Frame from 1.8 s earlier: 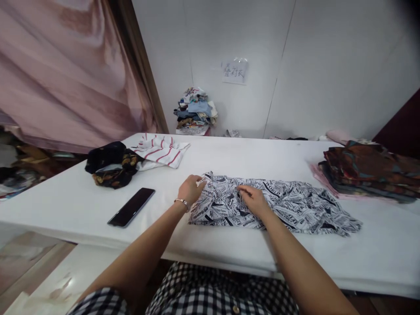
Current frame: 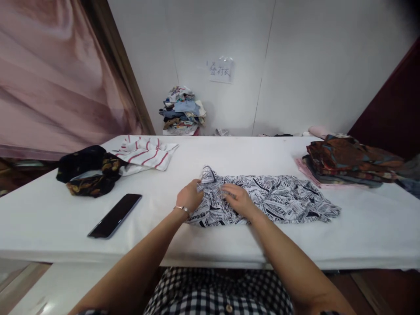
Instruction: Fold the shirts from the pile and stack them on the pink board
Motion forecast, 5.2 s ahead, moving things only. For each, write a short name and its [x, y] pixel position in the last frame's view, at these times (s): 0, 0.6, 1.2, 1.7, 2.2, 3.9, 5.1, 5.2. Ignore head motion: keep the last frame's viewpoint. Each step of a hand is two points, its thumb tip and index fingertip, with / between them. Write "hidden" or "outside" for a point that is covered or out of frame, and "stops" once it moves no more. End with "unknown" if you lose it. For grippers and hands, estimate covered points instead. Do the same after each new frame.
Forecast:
black-and-white printed shirt: [259, 198] [274, 197] [271, 194] [269, 192] [267, 195] [228, 197] [240, 199] [240, 199]
left hand: [202, 191]/[201, 182] [227, 204]/[221, 193] [240, 207]/[240, 201] [223, 195]/[220, 190] [235, 191]/[232, 188] [220, 180]/[224, 170] [234, 176]/[231, 166] [238, 179]/[236, 167]
right hand: [225, 195]/[220, 189] [246, 178]/[243, 175] [237, 191]/[239, 179] [249, 198]/[252, 179] [247, 202]/[252, 183] [239, 184]/[237, 181] [260, 221]/[265, 215] [256, 219]/[255, 215]

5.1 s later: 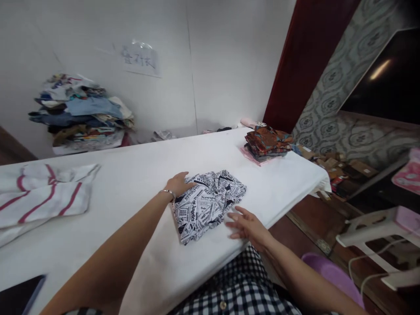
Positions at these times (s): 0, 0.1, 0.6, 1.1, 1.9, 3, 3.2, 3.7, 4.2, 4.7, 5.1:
black-and-white printed shirt: [207, 203] [207, 203] [204, 202] [194, 173] [194, 214] [189, 217] [192, 216] [188, 215] [192, 217] stops
left hand: [195, 183]/[188, 173] [199, 184]/[193, 172] [199, 180]/[196, 178] [169, 197]/[164, 179] [184, 204]/[177, 210] [169, 209]/[165, 201] [165, 206]/[165, 206] [181, 253]/[182, 238] [179, 232]/[177, 216] [179, 225]/[180, 215] [183, 198]/[181, 197]
right hand: [233, 216]/[233, 207] [229, 216]/[226, 212] [213, 207]/[217, 206] [220, 190]/[216, 193] [213, 200]/[211, 191] [216, 206]/[213, 191] [219, 202]/[220, 188] [210, 238]/[199, 229] [218, 203]/[213, 191] [224, 203]/[222, 194] [204, 190]/[207, 187]

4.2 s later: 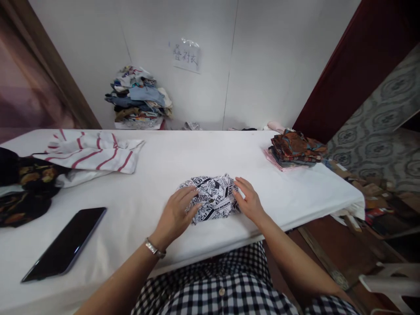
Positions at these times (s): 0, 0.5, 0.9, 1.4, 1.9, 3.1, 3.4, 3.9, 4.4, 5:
left hand: [199, 205]/[199, 192] [199, 201]/[200, 193] [205, 180]/[203, 179] [218, 187]/[216, 189] [219, 180]/[224, 174] [219, 166]/[218, 167] [223, 165]/[222, 167] [204, 182]/[199, 185] [196, 174]/[191, 182] [187, 203]/[189, 195]
right hand: [235, 192]/[232, 180] [240, 194]/[239, 187] [225, 177]/[226, 176] [226, 180]/[226, 175] [231, 189]/[231, 176] [234, 185]/[233, 179] [226, 180]/[227, 171] [228, 180]/[227, 179] [228, 180]/[226, 183] [220, 198]/[220, 178]

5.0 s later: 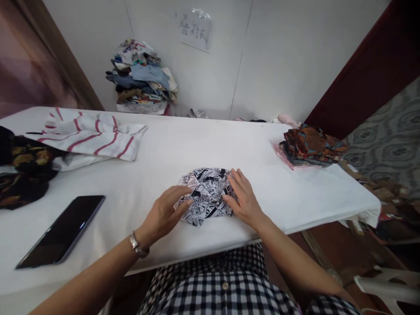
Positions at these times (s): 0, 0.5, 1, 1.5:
black-and-white printed shirt: [207, 194] [208, 191] [210, 188] [212, 182]
left hand: [190, 200]/[192, 190] [189, 202]/[192, 202] [205, 223]/[213, 202] [202, 196]/[212, 189]

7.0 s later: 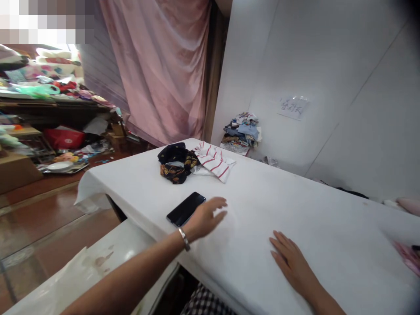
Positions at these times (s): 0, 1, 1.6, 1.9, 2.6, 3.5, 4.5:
white shirt with red stripes: [214, 160] [235, 155] [267, 210] [276, 214] [302, 186] [268, 222] [287, 250]
left hand: [224, 212]/[227, 207] [258, 177]/[259, 180] [258, 213]/[264, 198] [249, 193]/[249, 193] [252, 155]/[256, 151] [256, 260]/[255, 264] [247, 262]/[254, 263]
right hand: [274, 254]/[269, 240] [284, 244]/[288, 225] [315, 238]/[314, 226] [346, 242]/[329, 229] [415, 221]/outside [333, 254]/[330, 247] outside/[419, 291]

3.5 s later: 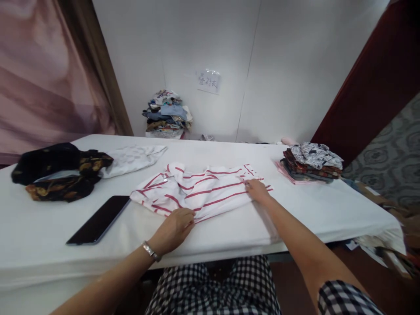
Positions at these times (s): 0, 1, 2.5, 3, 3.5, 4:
white shirt with red stripes: [200, 190] [211, 202] [198, 173] [187, 112] [228, 173] [220, 191]
left hand: [192, 223]/[193, 227] [181, 230]/[187, 227] [133, 205]/[134, 216] unknown
right hand: [246, 187]/[245, 184] [274, 182]/[275, 182] [223, 109]/[224, 113] [275, 88]/[264, 88] [282, 177]/[280, 169] [279, 196]/[284, 192]

